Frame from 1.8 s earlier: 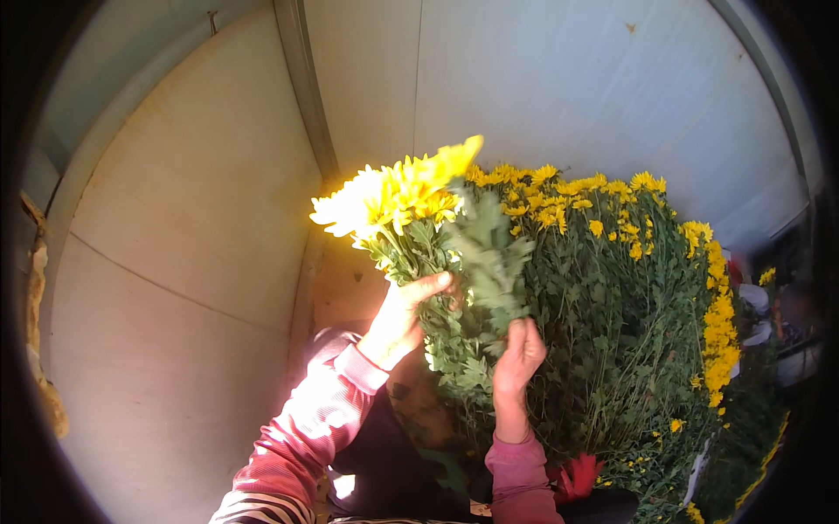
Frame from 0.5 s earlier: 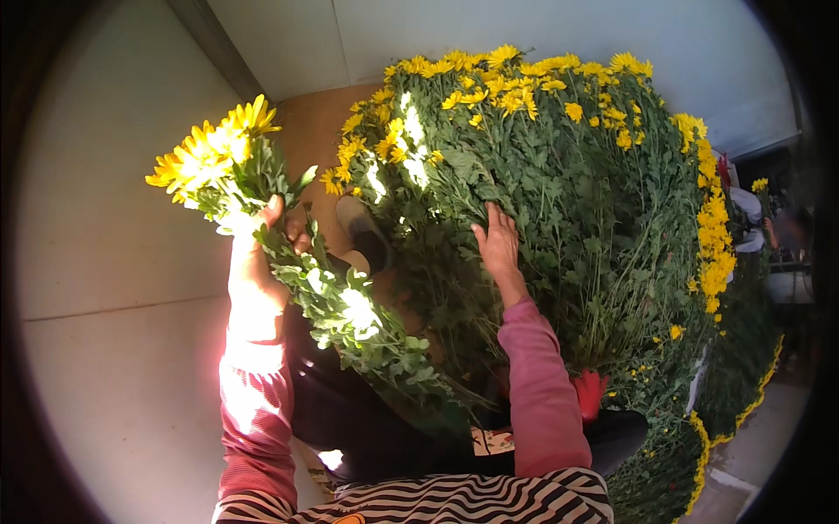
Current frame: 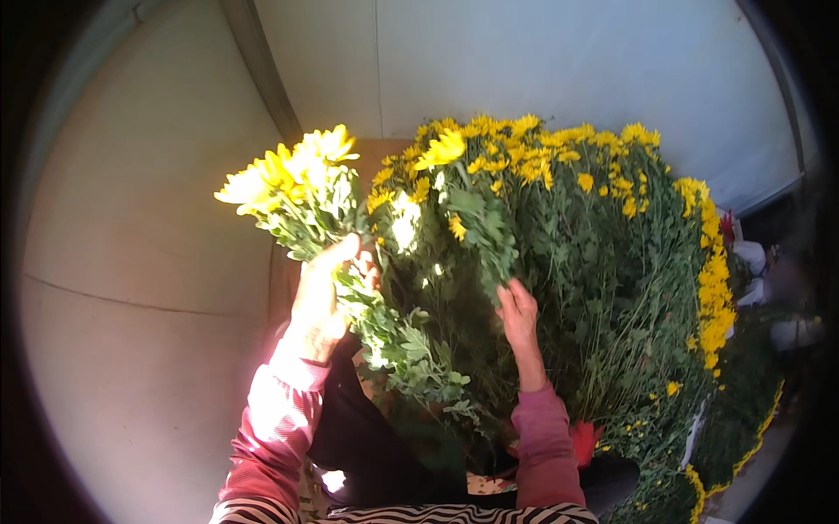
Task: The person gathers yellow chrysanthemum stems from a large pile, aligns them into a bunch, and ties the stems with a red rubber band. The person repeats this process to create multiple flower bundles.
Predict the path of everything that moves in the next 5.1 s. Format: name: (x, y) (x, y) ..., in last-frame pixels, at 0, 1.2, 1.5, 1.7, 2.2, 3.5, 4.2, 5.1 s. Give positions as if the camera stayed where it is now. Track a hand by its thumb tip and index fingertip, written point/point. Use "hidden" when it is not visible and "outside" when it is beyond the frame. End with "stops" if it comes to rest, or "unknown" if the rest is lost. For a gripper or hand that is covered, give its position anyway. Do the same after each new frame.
bunch of yellow chrysanthemums: (330, 242) (370, 234) (388, 228) (401, 246) hidden (556, 468) (520, 442) (561, 395)
yellow chrysanthemum stem: (482, 229) (450, 230) hidden hidden hidden hidden hidden hidden
left hand: (350, 236)/(352, 251) (384, 253)/(397, 226) (411, 264)/(401, 219) (423, 276)/(422, 239) unknown
right hand: (501, 288)/(500, 293) (492, 321)/(494, 295) (459, 336)/(464, 312) (448, 357)/(456, 326) (624, 427)/(660, 396) (610, 489)/(621, 437) (536, 467)/(571, 443) (507, 458)/(507, 455)

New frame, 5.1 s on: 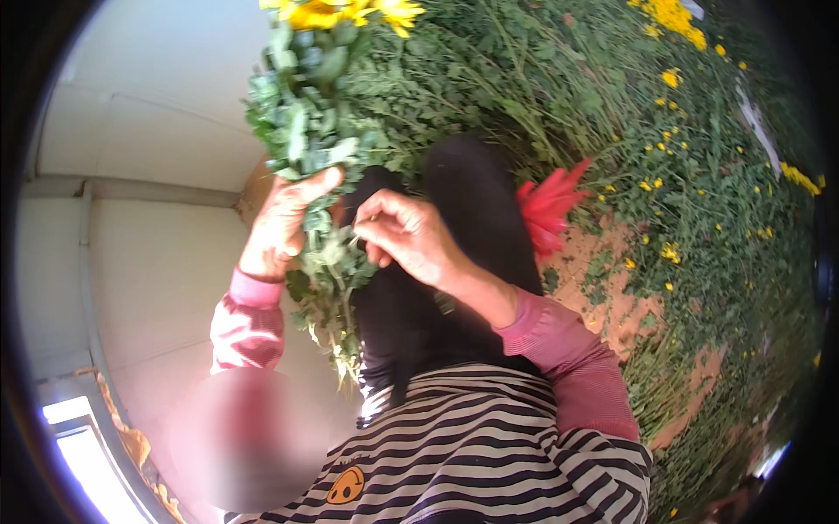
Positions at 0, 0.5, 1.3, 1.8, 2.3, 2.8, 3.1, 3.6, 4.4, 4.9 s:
bunch of yellow chrysanthemums: (315, 151) (261, 151) (306, 163) (314, 174) (315, 181) (321, 182) (312, 181) (311, 187) (292, 165) (331, 153)
red plastic tie strip: hidden hidden hidden (579, 211) (629, 209) (588, 203) (615, 154) (692, 189) (408, 197) (418, 203)
left hand: (335, 169)/(333, 151) (258, 135)/(271, 152) (319, 189)/(316, 155) (336, 201)/(335, 173) (331, 211)/(335, 188) (338, 206)/(342, 195) (330, 215)/(338, 196) (322, 213)/(337, 201) (327, 174)/(350, 174) (374, 155)/(393, 181)
right hand: (358, 233)/(362, 232) (395, 300)/(398, 295) (575, 203)/(572, 195) (601, 205)/(588, 198) (721, 210)/(707, 196) (613, 191)/(595, 208) (638, 167)/(640, 167) (724, 172)/(717, 166) (458, 210)/(448, 213) (441, 206)/(431, 210)

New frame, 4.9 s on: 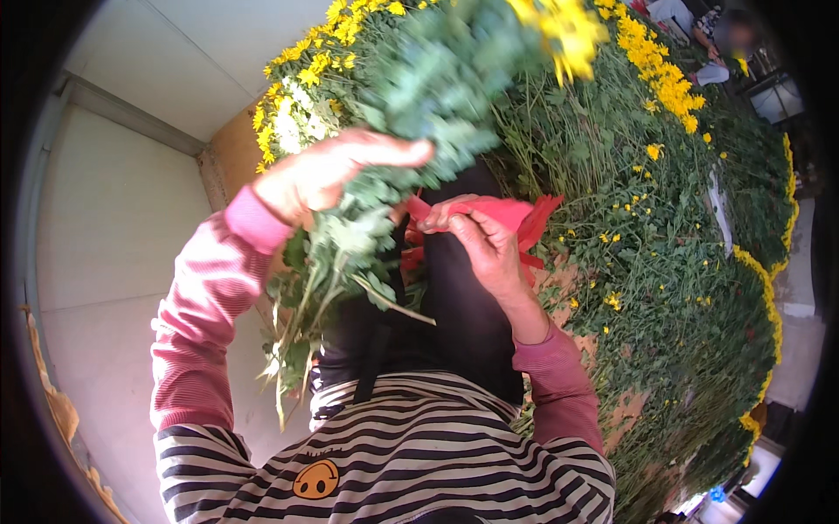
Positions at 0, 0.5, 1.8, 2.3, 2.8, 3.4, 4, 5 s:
bunch of yellow chrysanthemums: (413, 138) (410, 229) (392, 241) stops
red plastic tie strip: (439, 210) (420, 229) (425, 221) (427, 214) (417, 228) (417, 202) (413, 225) (420, 224)
left hand: (421, 151)/(422, 181) (453, 234)/(447, 220) (419, 193)/(427, 188) (432, 198)/(448, 202) (406, 215)/(406, 211) (408, 192)/(408, 178) (369, 196)/(350, 197) (422, 204)/(428, 212)
right hand: (455, 218)/(443, 219) (435, 228)/(424, 220) (468, 183)/(434, 197) (473, 179)/(437, 186) (426, 222)/(436, 214) (444, 187)/(424, 177) (424, 270)/(441, 268) (435, 225)/(439, 213)

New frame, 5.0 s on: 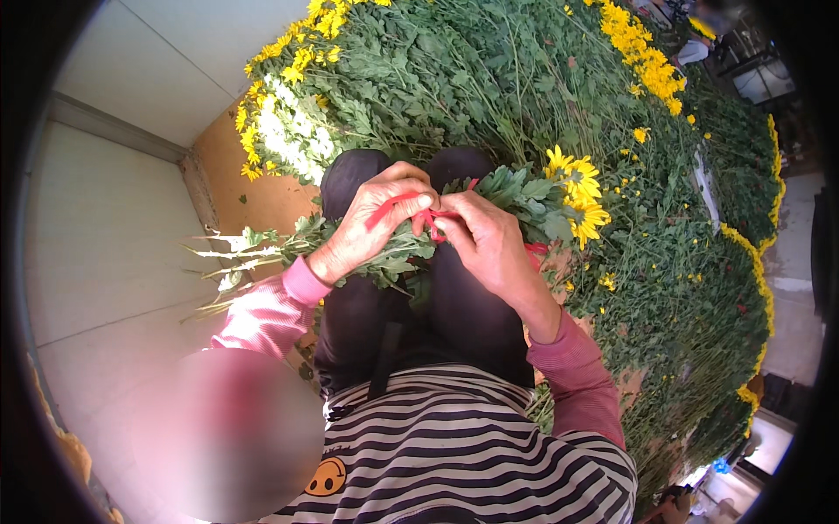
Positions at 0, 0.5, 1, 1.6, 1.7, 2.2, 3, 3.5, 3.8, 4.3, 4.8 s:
bunch of yellow chrysanthemums: (413, 242) (413, 242) (413, 242) (413, 242) (413, 242) (406, 223) (626, 233) (630, 263) (632, 268) (628, 272) (638, 284)
red plastic tie strip: (427, 219) (432, 208) (436, 214) (436, 226) (438, 226) (458, 195) (660, 288) (657, 314) (654, 319) (652, 320) (662, 336)
left hand: (430, 198)/(435, 206) (419, 220)/(424, 210) (424, 214)/(426, 206) (425, 245)/(420, 234) (419, 256)/(416, 244) (418, 241)/(427, 199) (463, 166)/(478, 125) (537, 102)/(532, 80) (553, 133)/(548, 127) (573, 129)/(572, 110) (496, 115)/(539, 85)
right hand: (443, 220)/(446, 207) (441, 211)/(451, 217) (441, 222)/(444, 214) (453, 215)/(456, 209) (460, 206)/(465, 202) (452, 273)/(449, 255) (658, 261)/(645, 243) (652, 295)/(640, 275) (650, 303)/(638, 283) (648, 306)/(636, 288) (660, 314)/(649, 295)

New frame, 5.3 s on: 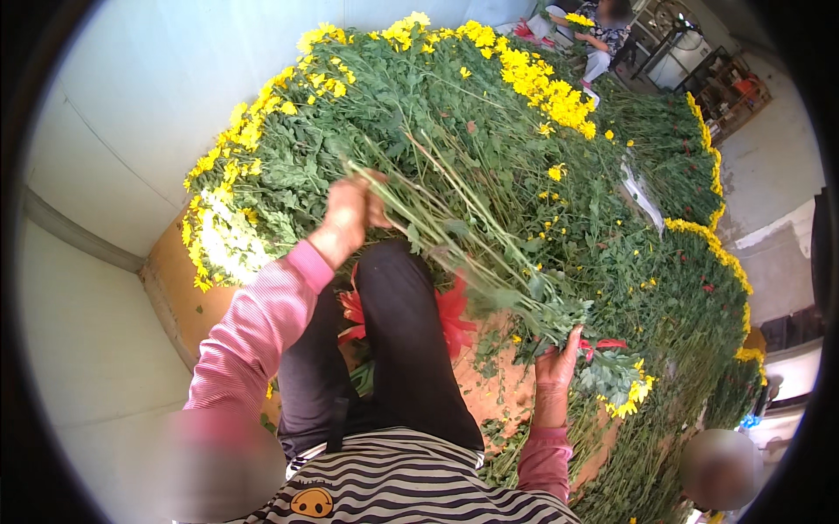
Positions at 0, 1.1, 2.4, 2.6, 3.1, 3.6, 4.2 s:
bunch of yellow chrysanthemums: (544, 312) (536, 484) hidden hidden hidden hidden hidden
red plastic tie strip: (598, 346) (536, 501) hidden hidden hidden hidden hidden
yellow chrysanthemum stem: hidden hidden hidden hidden hidden (280, 232) (266, 218)
left hand: (353, 170)/(371, 175) (336, 211)/(324, 207) (248, 285)/(245, 287) (283, 347)/(282, 340) (295, 282)/(288, 271) (304, 334)/(301, 330) (249, 237)/(258, 243)
right hand: (584, 329)/(572, 316) (548, 483)/(538, 480) (544, 487)/(510, 485) (430, 502)/(394, 499) (324, 225)/(326, 225) (306, 266)/(309, 229) (292, 252)/(297, 237)

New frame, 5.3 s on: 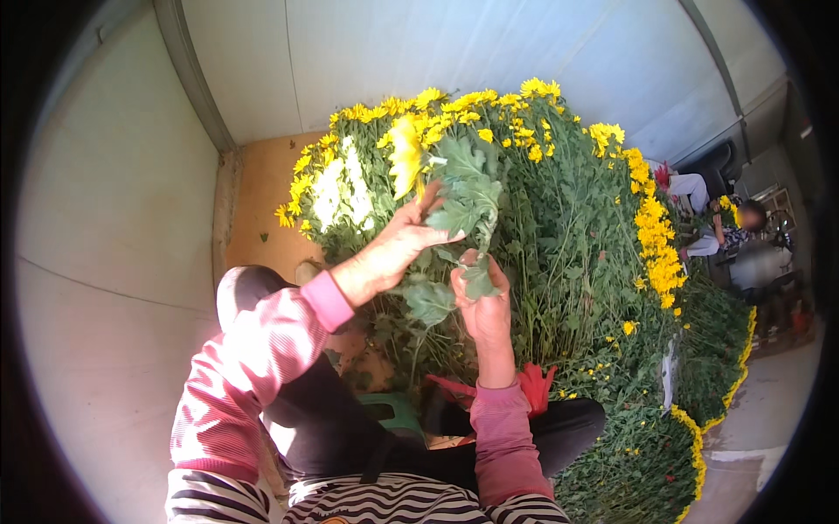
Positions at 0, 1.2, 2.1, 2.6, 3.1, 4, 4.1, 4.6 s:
yellow chrysanthemum stem: (465, 210) (359, 246) hidden hidden hidden hidden hidden hidden
yellow chrysanthemum stem: hidden hidden (405, 245) (407, 220) (506, 190) (488, 198) stops
loose armful of chrysanthemum stems: hidden hidden hidden hidden (356, 231) (346, 224) (350, 226) (360, 190)
left hand: (458, 225)/(452, 196) (335, 189)/(330, 176) (423, 338)/(423, 324) (413, 352)/(413, 339) (427, 371)/(430, 354) (445, 323)/(450, 306) (443, 320)/(445, 313) (443, 317)/(440, 302)
right hand: (471, 265)/(462, 247) (365, 286)/(356, 290) (397, 278)/(413, 274) (405, 265)/(402, 261) (511, 211)/(526, 194) (378, 279)/(387, 250) (387, 278)/(393, 250) (441, 248)/(442, 231)

